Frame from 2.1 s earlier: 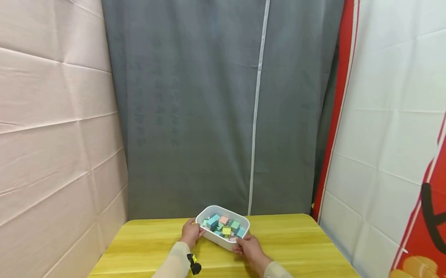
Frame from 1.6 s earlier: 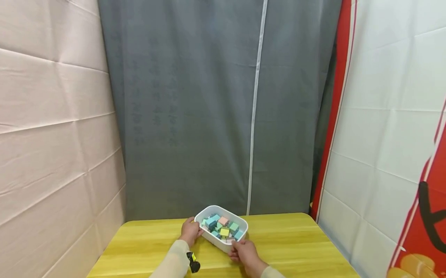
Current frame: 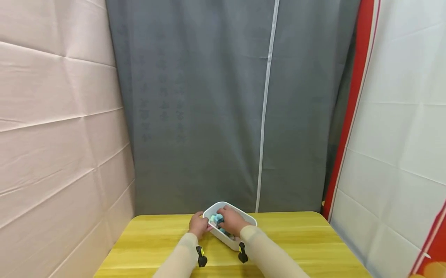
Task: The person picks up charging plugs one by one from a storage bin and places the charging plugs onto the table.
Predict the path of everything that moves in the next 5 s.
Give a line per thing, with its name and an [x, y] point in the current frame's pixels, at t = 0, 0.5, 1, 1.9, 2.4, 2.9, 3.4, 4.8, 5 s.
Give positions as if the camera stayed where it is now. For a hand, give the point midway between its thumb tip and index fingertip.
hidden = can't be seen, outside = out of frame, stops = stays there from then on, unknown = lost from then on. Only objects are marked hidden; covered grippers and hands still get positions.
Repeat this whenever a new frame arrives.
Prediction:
blue charging plug: [219, 219] [218, 221] [218, 221] [221, 221] [221, 219] [217, 234] [214, 253] [201, 268] [201, 269]
right hand: [218, 221] [216, 222] [216, 224] [218, 226] [217, 225] [212, 242] [208, 262] [196, 277] [195, 277]

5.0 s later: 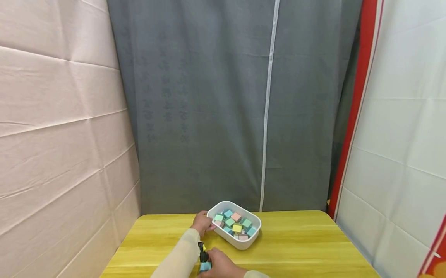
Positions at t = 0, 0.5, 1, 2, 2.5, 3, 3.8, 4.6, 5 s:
right hand: [199, 275] [198, 276] [207, 265] [229, 228] [226, 232] [225, 234] [225, 233] [226, 229] [229, 227]

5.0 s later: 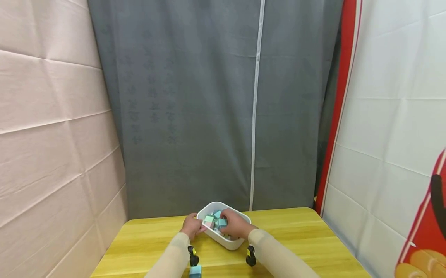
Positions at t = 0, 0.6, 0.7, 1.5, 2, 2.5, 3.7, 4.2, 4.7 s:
blue charging plug: [222, 223] [223, 226] [222, 227] [215, 243] [212, 252] [208, 264] [207, 270] stops
right hand: [219, 228] [219, 231] [218, 233] [210, 249] [208, 259] [204, 271] [203, 275] [203, 275] [206, 267]

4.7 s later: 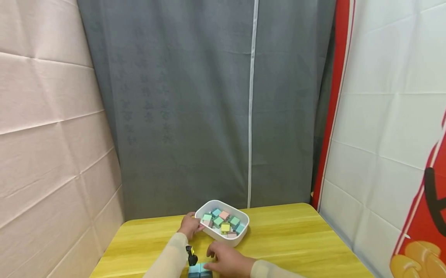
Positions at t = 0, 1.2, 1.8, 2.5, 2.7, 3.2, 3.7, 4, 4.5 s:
right hand: [205, 266] [222, 227] [222, 230] [223, 232] [223, 232] [221, 230] [220, 226] stops

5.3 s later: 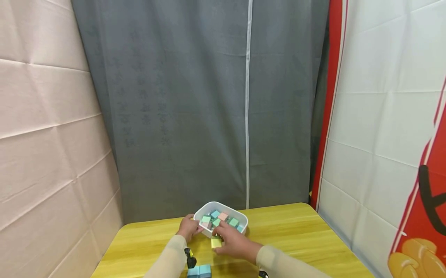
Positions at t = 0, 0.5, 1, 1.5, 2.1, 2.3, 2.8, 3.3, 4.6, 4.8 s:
yellow charging plug: [216, 242] [216, 253] [216, 262] [216, 265] [217, 268] stops
right hand: [212, 248] [212, 258] [212, 267] [212, 271] [212, 274] [213, 275] [212, 275] [211, 270] [215, 227] [216, 227]

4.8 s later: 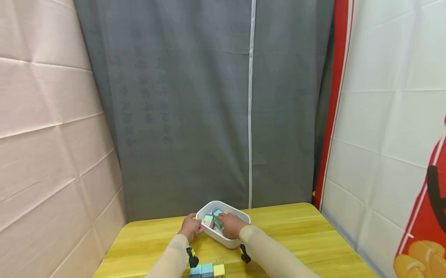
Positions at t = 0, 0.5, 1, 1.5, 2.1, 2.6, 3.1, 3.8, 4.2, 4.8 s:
green charging plug: [218, 224] [218, 226] [219, 228] [220, 229] [221, 228] [223, 227] [226, 235] [229, 258] [230, 262] [230, 267]
right hand: [218, 226] [217, 228] [218, 231] [218, 231] [219, 231] [221, 231] [222, 240] [225, 263] [226, 269] [226, 273]

